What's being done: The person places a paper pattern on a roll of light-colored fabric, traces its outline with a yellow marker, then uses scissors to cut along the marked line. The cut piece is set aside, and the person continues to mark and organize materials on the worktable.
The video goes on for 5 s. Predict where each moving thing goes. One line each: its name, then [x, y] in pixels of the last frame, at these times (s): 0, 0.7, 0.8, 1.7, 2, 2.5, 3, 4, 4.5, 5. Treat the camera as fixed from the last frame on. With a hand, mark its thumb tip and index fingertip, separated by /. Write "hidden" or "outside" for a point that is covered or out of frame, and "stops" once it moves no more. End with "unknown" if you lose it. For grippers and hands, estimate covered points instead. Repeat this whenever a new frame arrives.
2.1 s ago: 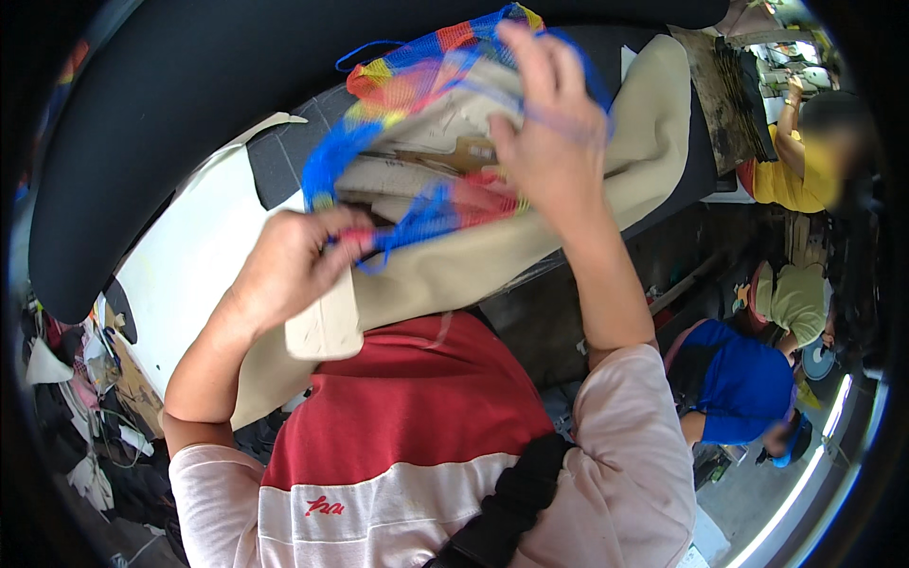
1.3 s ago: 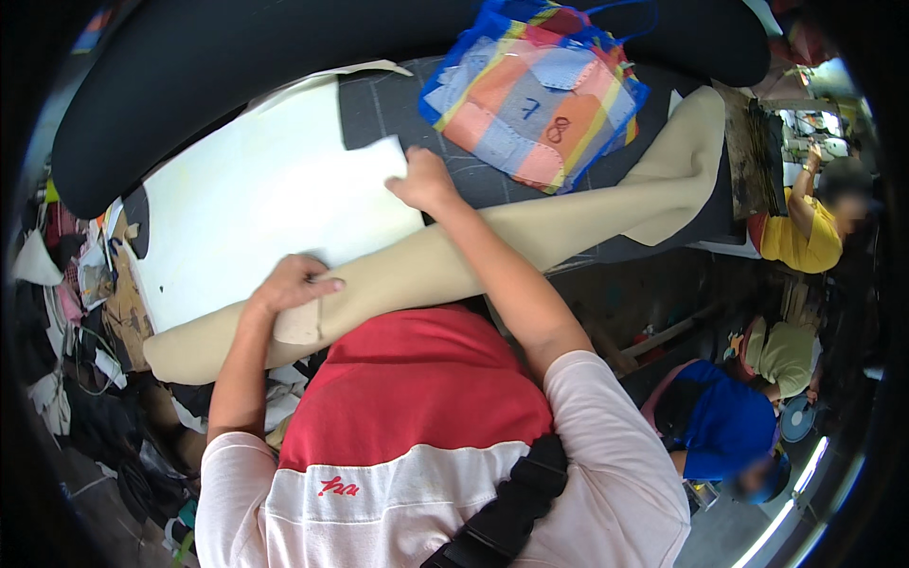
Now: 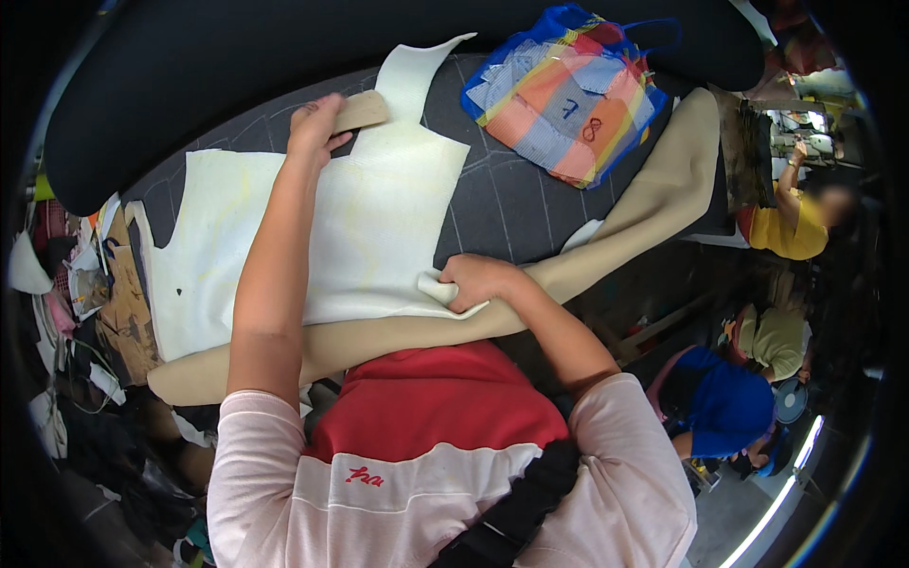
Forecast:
small brown cardboard pattern: [361, 111] [401, 84] [401, 84] [395, 144] [391, 147] [380, 144] [395, 141] [407, 97] [409, 97] [280, 164]
roll of beige and white fabric: [355, 270] [367, 261] [366, 262] [307, 244] stops
yellow marker: hidden hidden hidden [481, 154] [401, 132] [379, 113] [395, 125] [430, 153] [370, 162] [299, 176]
left hand: [342, 94]/[338, 100] [386, 94]/[375, 93] [385, 95]/[377, 93] [394, 178]/[402, 155] [398, 179]/[404, 154] [401, 181]/[407, 156] [397, 180]/[405, 155] [392, 104]/[382, 85] [393, 102]/[398, 94] [276, 180]/[283, 164]
right hand: [456, 311]/[450, 296] [453, 308]/[443, 290] [452, 308]/[442, 290] [466, 164]/[462, 149] [387, 131]/[397, 129] [365, 119]/[373, 113] [422, 157]/[427, 157] [427, 159]/[431, 152] [438, 78]/[440, 72] [305, 173]/[298, 166]

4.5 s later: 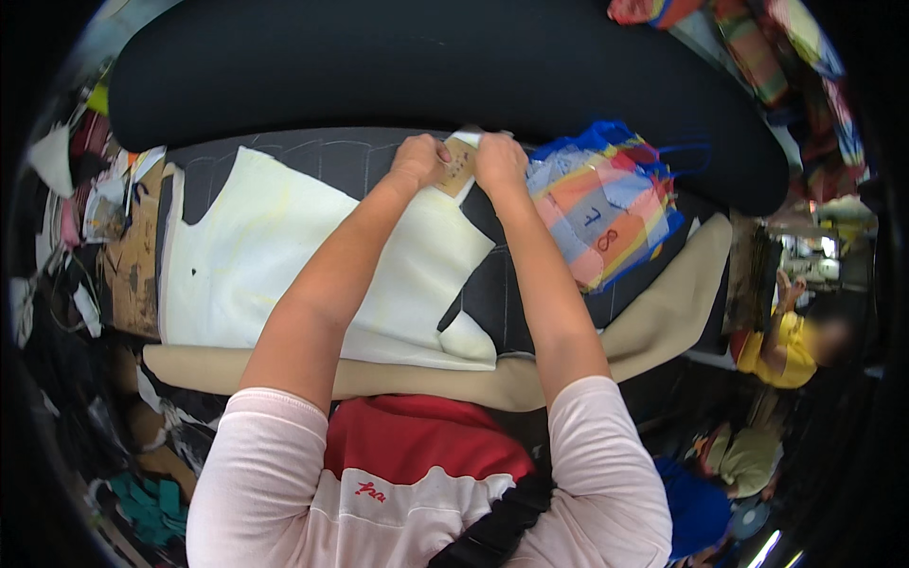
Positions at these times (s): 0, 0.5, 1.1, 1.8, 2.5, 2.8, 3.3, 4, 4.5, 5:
blue-trimmed striped mesh bag: [602, 206] [602, 206] [602, 206] [595, 218] [602, 217] [602, 212] [618, 227] [744, 38] hidden hidden
small brown cardboard pattern: [454, 166] [322, 189] [381, 192] [650, 165] hidden hidden hidden hidden hidden hidden
yellow marker: [404, 218] [339, 210] [411, 222] [573, 173] [680, 151] [605, 224] [729, 184] hidden hidden hidden
left hand: [439, 166]/[445, 160] [315, 202]/[325, 189] [331, 229]/[338, 197] [594, 172]/[604, 160] [562, 236]/[578, 237] [557, 256]/[574, 259] [541, 262]/[558, 246] [385, 216]/[372, 198] [377, 217]/[369, 205] [376, 219]/[367, 208]
right hand: [485, 156]/[488, 150] [345, 210]/[341, 201] [373, 214]/[387, 219] [648, 179]/[642, 172] [660, 132]/[658, 139] [577, 241]/[571, 216] [715, 200]/[709, 184] unknown

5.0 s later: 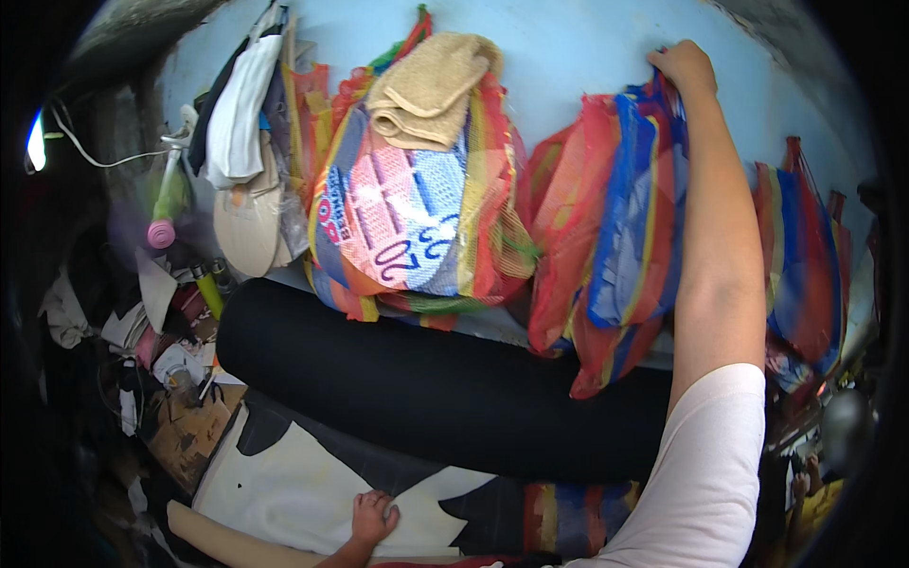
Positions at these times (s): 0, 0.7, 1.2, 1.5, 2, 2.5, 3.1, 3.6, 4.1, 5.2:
blue-trimmed striped mesh bag: [636, 206] [636, 246] stops
blue-handled scissors: hidden hidden [194, 390] [194, 390] [194, 390] [194, 390] [194, 390] [194, 390] [194, 390] [205, 405]
clear plastic cup: [183, 386] [183, 386] [183, 386] [183, 386] [185, 379] [177, 355] [233, 328] stops
left hand: [396, 510]/[391, 501] [351, 466]/[376, 470] [196, 400]/[214, 411] [183, 368]/[182, 366] [202, 397]/[190, 372] [186, 369]/[179, 359] [238, 340]/[234, 322] [227, 391]/[215, 386] [216, 397]/[214, 386] [197, 399]/[214, 404]
right hand: [656, 55]/[673, 57] [355, 480]/[348, 467] [328, 509]/[338, 478] [333, 510]/[342, 481] [335, 505]/[342, 477] [337, 505]/[343, 478] [335, 509]/[342, 481] [335, 508]/[341, 480] [333, 506]/[340, 478] [329, 499]/[337, 471]

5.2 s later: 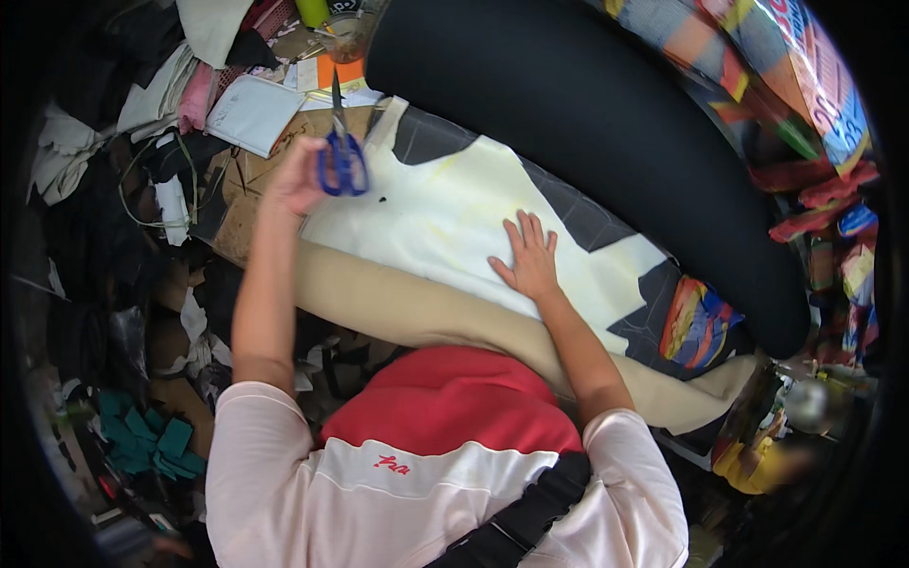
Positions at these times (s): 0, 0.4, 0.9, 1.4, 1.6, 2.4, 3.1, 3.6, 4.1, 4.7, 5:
roll of beige and white fabric: [447, 248] [447, 248] [447, 248] [442, 253] [444, 255] [507, 260] [473, 245] [478, 247] [480, 253] stops
blue-handled scissors: [339, 145] [462, 293] [586, 322] [721, 398] [707, 406] [727, 412] [674, 324] [676, 319] [661, 312] [653, 306] [651, 305]
left hand: [319, 138]/[345, 139] [461, 295]/[476, 282] [582, 342]/[590, 308] [617, 281]/[624, 228] [607, 281]/[600, 255] [660, 187]/[671, 156] [622, 309]/[598, 301] [621, 302]/[610, 301] [626, 308]/[619, 310] [628, 316]/[623, 318] [631, 318]/[625, 321]
right hand: [493, 259]/[509, 222] [506, 232]/[516, 196] [579, 335]/[577, 318] [706, 388]/[709, 409] [694, 396]/[693, 412] [720, 402]/[723, 418] [669, 338]/[672, 327] [671, 334]/[674, 319] [659, 331]/[658, 317] [652, 327]/[653, 312] [651, 328]/[653, 313]

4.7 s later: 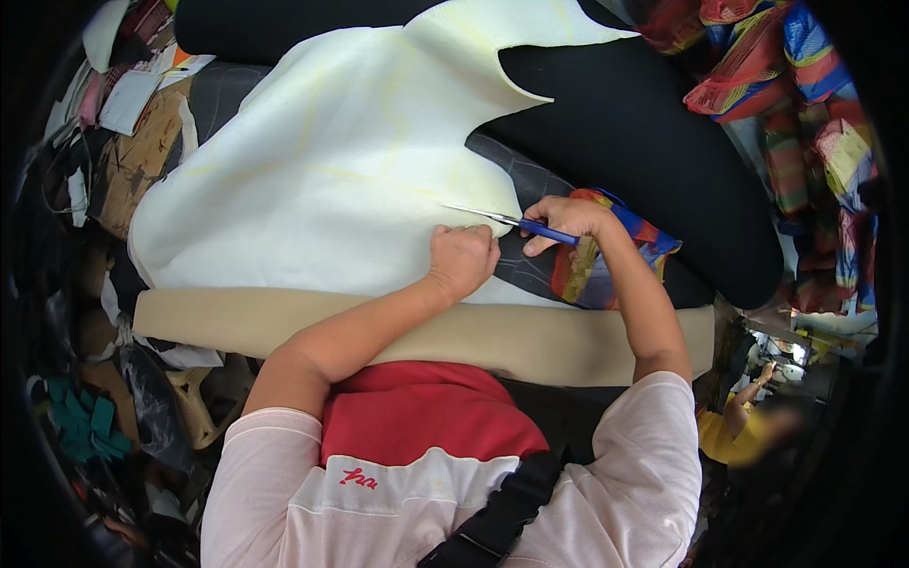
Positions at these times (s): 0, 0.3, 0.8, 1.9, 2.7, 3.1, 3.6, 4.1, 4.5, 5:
roll of beige and white fabric: [355, 206] [348, 201] [334, 206] [331, 225] [318, 204] [287, 192] [286, 202] [290, 215] [287, 200] [287, 201]
blue-handled scissors: [517, 223] [509, 220] [481, 220] [458, 230] [428, 212] [419, 211] [418, 221] [424, 232] [424, 232] [423, 241]
left hand: [492, 243]/[484, 246] [493, 245]/[485, 250] [498, 253]/[490, 256] [287, 90]/[279, 85] [206, 41]/[192, 44] [344, 325]/[370, 278] [371, 322]/[388, 329] [321, 355]/[357, 319] [331, 331]/[357, 290] [314, 329]/[347, 315]
right hand: [524, 254]/[534, 238] [519, 255]/[530, 238] [493, 256]/[507, 239] [466, 266]/[471, 250] [431, 249]/[454, 231] [420, 244]/[441, 234] [420, 252]/[439, 244] [423, 265]/[440, 253] [426, 265]/[440, 252] [421, 274]/[441, 261]

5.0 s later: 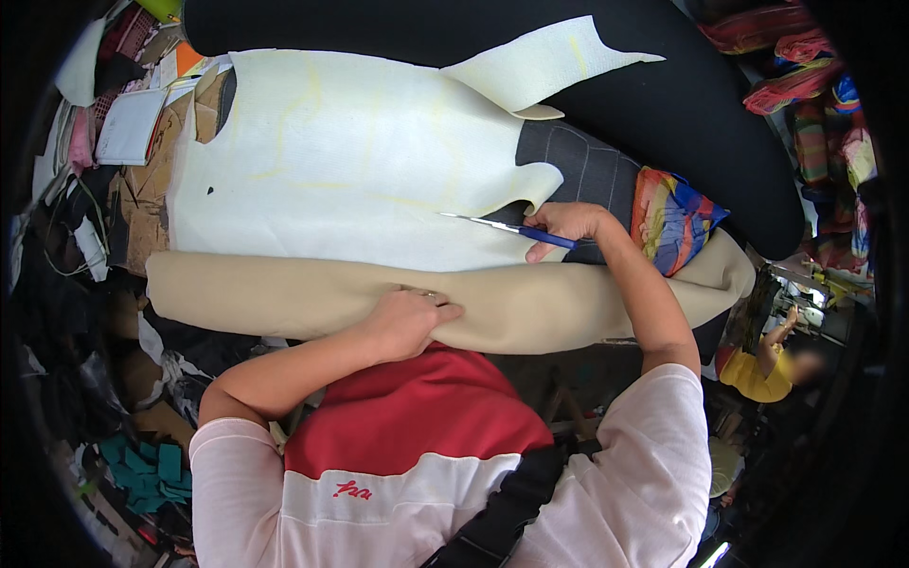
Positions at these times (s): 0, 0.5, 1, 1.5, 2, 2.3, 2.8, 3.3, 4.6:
roll of beige and white fabric: [369, 206] [363, 208] [360, 206] [346, 198] [335, 199] [336, 193] [326, 199] [327, 211] [352, 202]
blue-handled scissors: [517, 229] [517, 235] [490, 231] [460, 226] [448, 223] [422, 218] [394, 218] [370, 217] [320, 200]
left hand: [426, 333]/[457, 313] [422, 341]/[459, 318] [426, 338]/[460, 317] [432, 340]/[462, 311] [443, 335]/[468, 304] [446, 336]/[473, 300] [450, 323]/[477, 285] [456, 320]/[486, 278] [464, 198]/[488, 219]
right hand: [526, 263]/[531, 244] [534, 274]/[530, 250] [507, 268]/[517, 246] [477, 267]/[495, 239] [457, 264]/[480, 237] [437, 262]/[456, 232] [401, 257]/[425, 232] [381, 256]/[404, 232] [318, 240]/[347, 212]

